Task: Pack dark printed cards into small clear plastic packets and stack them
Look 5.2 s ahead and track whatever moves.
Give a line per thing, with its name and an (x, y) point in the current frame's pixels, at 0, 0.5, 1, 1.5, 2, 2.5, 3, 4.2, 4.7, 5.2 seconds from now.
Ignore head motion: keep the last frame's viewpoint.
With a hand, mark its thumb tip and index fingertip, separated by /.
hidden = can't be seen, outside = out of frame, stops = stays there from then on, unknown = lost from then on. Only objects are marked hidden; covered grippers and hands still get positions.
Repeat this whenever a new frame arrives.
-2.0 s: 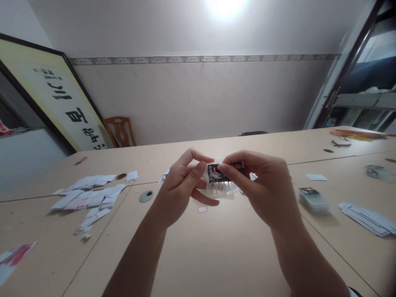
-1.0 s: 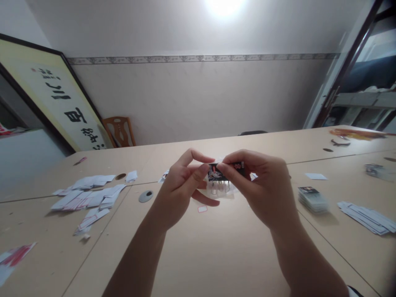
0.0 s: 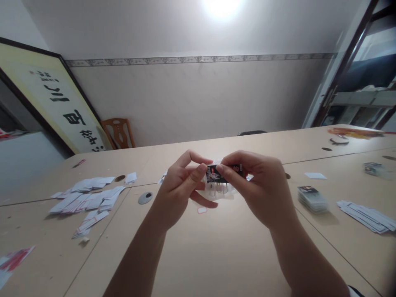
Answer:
clear plastic packet: (218, 184) (217, 183) (218, 184) (218, 184) (218, 184) (218, 183) (214, 178) (216, 176) (213, 176) (212, 176)
dark printed card: (223, 172) (225, 173) (225, 173) (225, 173) (225, 173) (225, 172) (221, 170) (219, 172) (216, 171) (212, 167)
left hand: (210, 166)/(209, 168) (207, 164)/(205, 164) (209, 166)/(207, 167) (210, 167)/(206, 167) (210, 166)/(206, 168) (212, 168)/(205, 168) (212, 167)/(204, 170) (215, 169)/(211, 172) (210, 167)/(203, 170) (200, 162)/(193, 164)
right hand: (221, 168)/(223, 175) (225, 167)/(225, 176) (222, 168)/(224, 175) (223, 168)/(224, 175) (222, 168)/(223, 174) (221, 168)/(222, 174) (216, 166)/(218, 172) (225, 155)/(235, 178) (219, 153)/(239, 177) (221, 161)/(224, 173)

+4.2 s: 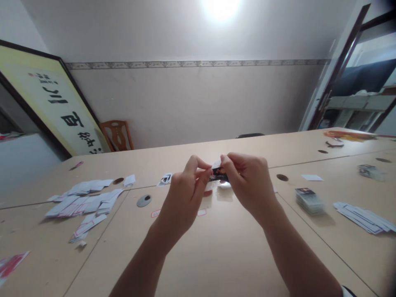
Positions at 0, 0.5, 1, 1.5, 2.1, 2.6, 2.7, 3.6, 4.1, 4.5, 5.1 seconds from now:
clear plastic packet: (216, 178) (213, 179) (212, 178) (212, 178) (213, 179) (213, 179) (214, 178) (209, 180) (207, 179) (212, 174) (210, 169)
dark printed card: (219, 174) (216, 174) (212, 170) (212, 170) (212, 171) (212, 171) (212, 170) (207, 171) (205, 171) (210, 165) (209, 160)
left hand: (215, 172)/(211, 174) (210, 169)/(203, 172) (201, 164)/(193, 167) (214, 178)/(196, 168) (206, 168)/(195, 171) (206, 168)/(195, 172) (207, 167)/(194, 172) (213, 174)/(191, 170) (209, 175)/(189, 169) (213, 184)/(192, 158) (199, 164)/(190, 172)
right hand: (224, 157)/(234, 180) (218, 156)/(238, 179) (220, 163)/(224, 175) (220, 163)/(226, 176) (221, 163)/(226, 176) (220, 163)/(225, 176) (220, 163)/(226, 175) (219, 164)/(227, 180) (219, 177)/(224, 180) (221, 171)/(229, 171) (220, 168)/(227, 169)

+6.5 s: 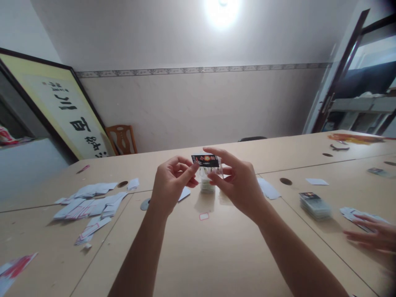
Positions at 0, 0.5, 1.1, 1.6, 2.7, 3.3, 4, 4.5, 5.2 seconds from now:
clear plastic packet: (207, 167) (207, 168) (207, 168) (206, 168) (209, 170) (296, 189) (312, 200) (314, 201) (316, 203)
dark printed card: (205, 161) (205, 163) (205, 164) (204, 164) (208, 161) (294, 185) (310, 198) stops
dark printed card: hidden hidden hidden hidden hidden hidden hidden (186, 188) (195, 196)
left hand: (203, 165)/(193, 168) (202, 166)/(195, 169) (201, 166)/(196, 170) (200, 167)/(194, 171) (201, 171)/(192, 157) (148, 172)/(141, 161) (181, 184)/(178, 183) (188, 192)/(185, 191) unknown
right hand: (213, 175)/(203, 151) (216, 175)/(203, 153) (217, 175)/(201, 156) (218, 174)/(200, 155) (213, 179)/(216, 146) (292, 187)/(300, 180) (304, 199)/(312, 196) (298, 196)/(308, 183) (248, 207)/(241, 193)

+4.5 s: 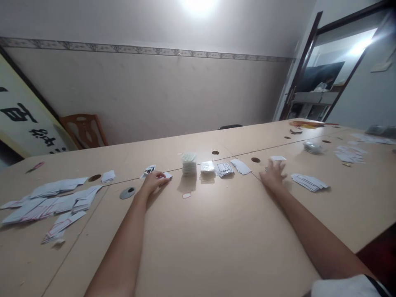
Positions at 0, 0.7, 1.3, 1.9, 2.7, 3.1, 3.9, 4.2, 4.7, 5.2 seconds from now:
dark printed card: (166, 176) (175, 181) (185, 186) (182, 185) (186, 182) (187, 188) (184, 189) stops
right hand: (262, 171)/(269, 160) (223, 183)/(216, 172) (191, 178)/(192, 180) (189, 185)/(191, 185) (189, 185)/(190, 184) (189, 185)/(191, 184) (187, 188)/(189, 187) stops

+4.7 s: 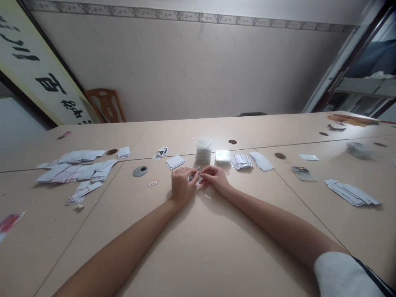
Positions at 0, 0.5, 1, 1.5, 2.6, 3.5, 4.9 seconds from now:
dark printed card: (194, 175) (195, 174) (196, 174) (198, 169) (197, 171) (185, 166) (190, 168)
white backing paper: hidden hidden hidden (199, 176) (201, 177) (213, 169) hidden
left hand: (198, 172)/(199, 175) (198, 173)/(199, 176) (198, 173)/(198, 176) (194, 169)/(193, 171) (194, 171)/(194, 171) (183, 167)/(184, 164) (188, 170)/(189, 168)
right hand: (200, 175)/(202, 174) (199, 175)/(202, 174) (199, 175)/(203, 177) (202, 173)/(206, 175) (207, 175)/(208, 175) (220, 168)/(222, 170) unknown

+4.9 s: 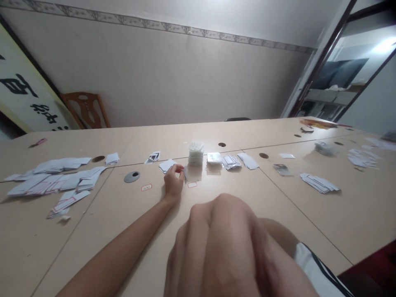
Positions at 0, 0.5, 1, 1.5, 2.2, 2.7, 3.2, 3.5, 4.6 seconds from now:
dark printed card: (184, 171) (186, 168) (197, 139) (208, 140) (229, 128) (223, 129) (204, 136) (205, 154) (205, 162)
clear plastic packet: hidden hidden hidden hidden (196, 146) (196, 147) (200, 159) (195, 174) (197, 178)
left hand: (182, 172)/(184, 170) (185, 168)/(186, 166) (194, 135)/(192, 136) (210, 146)/(208, 152) (192, 151)/(193, 142) (190, 148)/(193, 147) (196, 156)/(197, 156) (195, 178)/(187, 176) (196, 179)/(193, 179)

